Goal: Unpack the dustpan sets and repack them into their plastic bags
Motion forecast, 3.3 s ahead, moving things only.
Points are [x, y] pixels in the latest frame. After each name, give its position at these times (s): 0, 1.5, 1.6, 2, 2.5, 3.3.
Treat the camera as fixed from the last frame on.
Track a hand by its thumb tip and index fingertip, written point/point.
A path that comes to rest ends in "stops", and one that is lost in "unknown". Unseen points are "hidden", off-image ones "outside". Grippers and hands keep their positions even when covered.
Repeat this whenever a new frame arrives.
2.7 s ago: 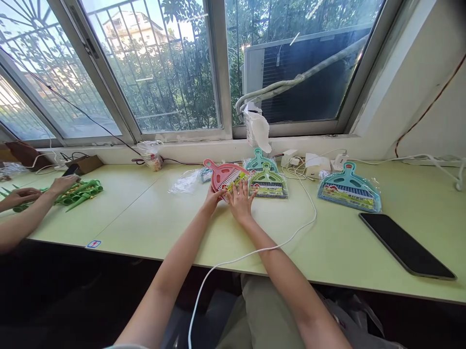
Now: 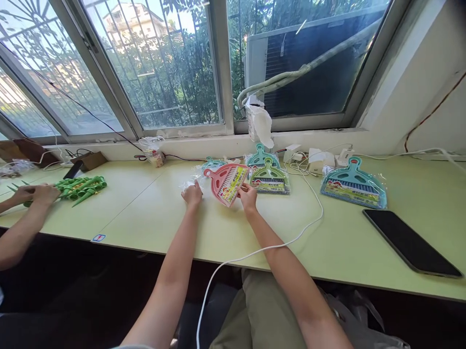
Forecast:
clear plastic bag: [190, 183] [185, 177] [186, 177] [204, 166] [201, 165] [214, 169]
left hand: [198, 183]/[202, 189] [194, 181]/[196, 179] [195, 180]/[197, 179] [209, 178]/[208, 178] [186, 171]/[197, 170] [209, 173]/[215, 172]

